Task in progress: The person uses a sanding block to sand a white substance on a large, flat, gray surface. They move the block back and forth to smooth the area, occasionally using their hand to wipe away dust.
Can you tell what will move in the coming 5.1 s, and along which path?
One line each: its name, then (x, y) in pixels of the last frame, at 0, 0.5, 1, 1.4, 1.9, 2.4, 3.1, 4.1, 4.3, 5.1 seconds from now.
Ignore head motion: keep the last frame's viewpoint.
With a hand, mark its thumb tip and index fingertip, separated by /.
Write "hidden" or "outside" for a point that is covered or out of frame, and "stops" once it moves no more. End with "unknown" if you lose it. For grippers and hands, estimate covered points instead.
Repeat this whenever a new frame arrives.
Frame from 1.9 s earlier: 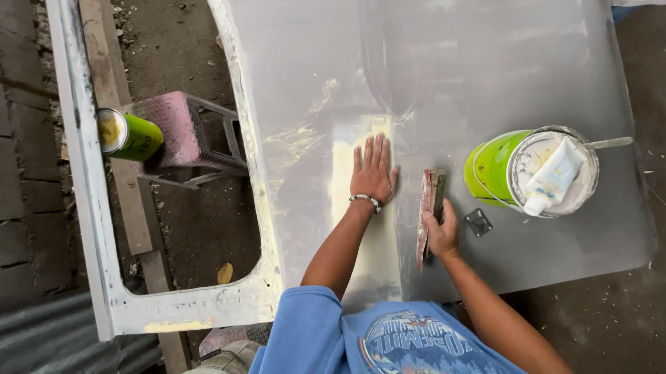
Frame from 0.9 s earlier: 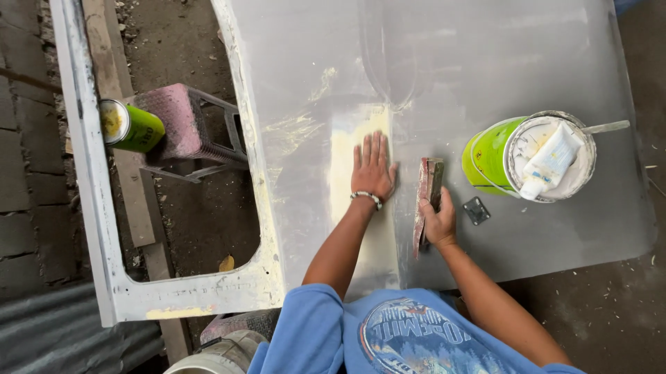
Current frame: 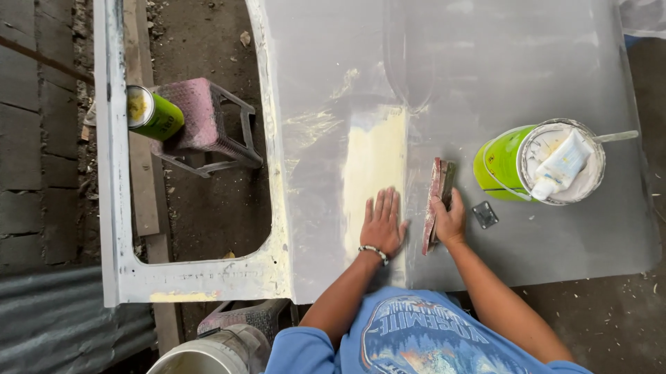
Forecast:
sanding block wrapped in worn reddish-brown sandpaper: (438, 203) (437, 198) (439, 199) (437, 202) (437, 204) (423, 217) (401, 242) (391, 246) (390, 220) (389, 190)
left hand: (406, 222)/(394, 193) (405, 159)/(391, 133) (403, 140)/(387, 113) (399, 195)/(382, 168) (393, 250)/(379, 220) (390, 246)/(379, 216) (354, 245)/(345, 214) (348, 248)/(341, 218) (344, 244)/(335, 214) (343, 234)/(334, 208)
right hand: (435, 197)/(439, 190) (433, 195)/(438, 184) (435, 195)/(440, 183) (434, 197)/(439, 187) (433, 199)/(437, 192) (413, 214)/(426, 197) (370, 236)/(372, 211) (367, 241)/(365, 219) (364, 210)/(364, 189) (365, 181)/(368, 157)

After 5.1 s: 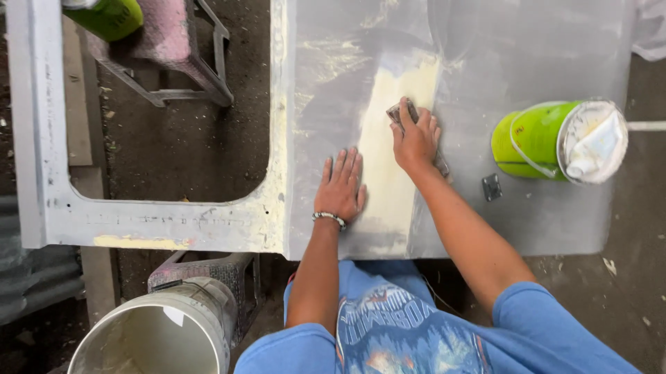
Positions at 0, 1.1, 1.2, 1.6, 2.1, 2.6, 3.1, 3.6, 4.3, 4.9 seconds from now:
sanding block wrapped in worn reddish-brown sandpaper: (419, 141) (402, 193) (400, 219) (399, 228) (400, 224) (400, 209) (408, 179) (419, 153) (397, 215) (398, 162)
left hand: (364, 185)/(357, 155) (361, 183)/(357, 153) (362, 183)/(358, 153) (359, 183)/(360, 156) (359, 181)/(361, 154) (360, 183)/(362, 152) (358, 182)/(361, 154) (358, 181)/(361, 153) (357, 180)/(355, 147) (350, 178)/(346, 145)
right hand: (392, 128)/(402, 100) (380, 171)/(403, 149) (377, 187)/(400, 164) (374, 207)/(396, 184) (373, 200)/(396, 177) (377, 187)/(397, 165) (383, 153)/(406, 131) (394, 127)/(420, 106) (370, 194)/(388, 166) (368, 137)/(388, 111)

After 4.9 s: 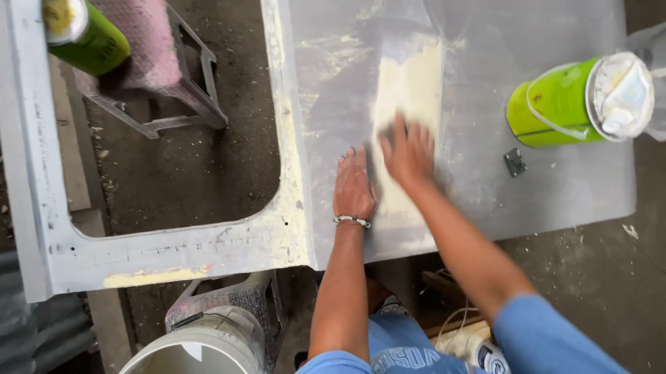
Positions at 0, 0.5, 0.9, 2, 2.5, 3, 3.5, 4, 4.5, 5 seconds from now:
sanding block wrapped in worn reddish-brown sandpaper: (415, 162) (417, 122) (409, 112) (424, 193) (432, 189) (432, 199) (440, 216) (448, 224) (439, 212) (435, 180)
left hand: (367, 184)/(361, 150) (375, 180)/(360, 149) (375, 181)/(359, 147) (374, 178)/(375, 150) (379, 176)/(379, 147) (381, 175)/(380, 146) stops
right hand: (381, 140)/(399, 111) (380, 99)/(400, 71) (373, 99)/(389, 70) (392, 169)/(410, 139) (400, 166)/(420, 138) (399, 179)/(419, 151) (403, 198)/(422, 169) (411, 209)/(430, 180) (401, 199)/(417, 168) (400, 157)/(416, 129)

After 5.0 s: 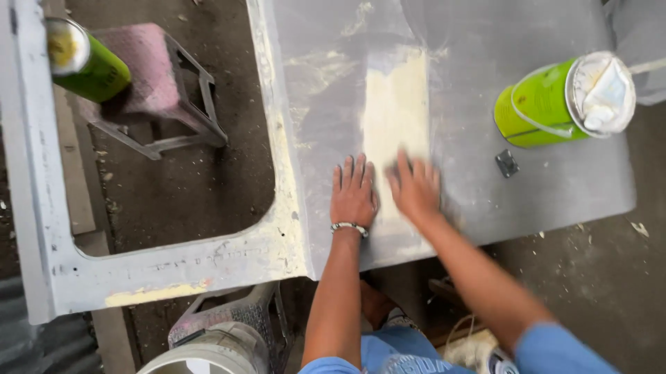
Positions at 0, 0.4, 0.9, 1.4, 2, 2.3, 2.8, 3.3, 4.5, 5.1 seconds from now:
sanding block wrapped in worn reddish-brown sandpaper: (423, 197) (422, 206) (423, 210) (414, 130) (418, 103) (427, 191) (424, 198) (421, 199) (417, 136) (433, 199)
left hand: (370, 192)/(368, 164) (368, 193)/(365, 165) (362, 190)/(359, 160) (361, 188)/(356, 160) (364, 191)/(356, 158) (362, 186)/(355, 159) (362, 182)/(350, 160) (365, 181)/(350, 157) (377, 189)/(357, 158) (376, 185)/(374, 158)
right hand: (388, 178)/(401, 150) (384, 194)/(392, 164) (386, 212)/(385, 181) (368, 136)/(387, 97) (373, 114)/(386, 85) (384, 204)/(388, 171) (385, 206)/(387, 175) (384, 205)/(388, 177) (371, 128)/(385, 104) (392, 191)/(405, 166)

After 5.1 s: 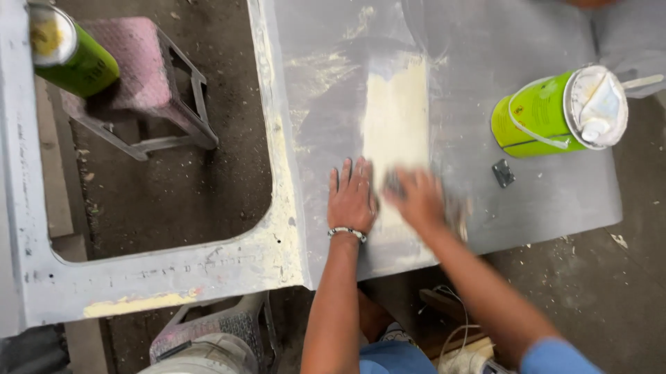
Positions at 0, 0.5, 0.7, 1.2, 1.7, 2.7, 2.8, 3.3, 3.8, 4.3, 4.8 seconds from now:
sanding block wrapped in worn reddish-brown sandpaper: (425, 203) (434, 193) (437, 219) (435, 209) (440, 196) (426, 156) (421, 119) (415, 107) (410, 88) (425, 80) (439, 72)
right hand: (383, 194)/(396, 168) (390, 183)/(405, 161) (390, 220)/(399, 193) (389, 207)/(400, 181) (394, 198)/(404, 171) (380, 154)/(388, 131) (376, 120)/(385, 96) (370, 104)/(382, 82) (362, 82)/(378, 60) (379, 74)/(393, 53) (394, 63)/(411, 46)

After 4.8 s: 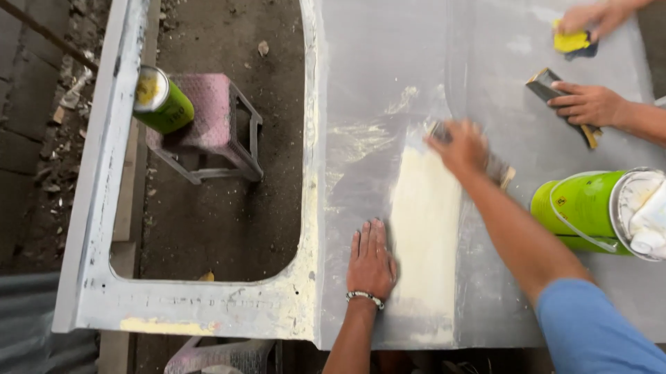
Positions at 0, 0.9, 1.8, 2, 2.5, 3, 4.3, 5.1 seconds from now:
sanding block wrapped in worn reddish-brown sandpaper: (469, 154) (459, 203) (468, 197) (477, 150) (476, 145) (477, 174) (464, 168) (461, 139)
right hand: (424, 141)/(443, 125) (413, 195)/(429, 174) (424, 182)/(445, 162) (435, 132)/(456, 120) (432, 135)/(454, 123) (435, 153)/(456, 141) (421, 146)/(443, 133) (413, 124)/(435, 111)

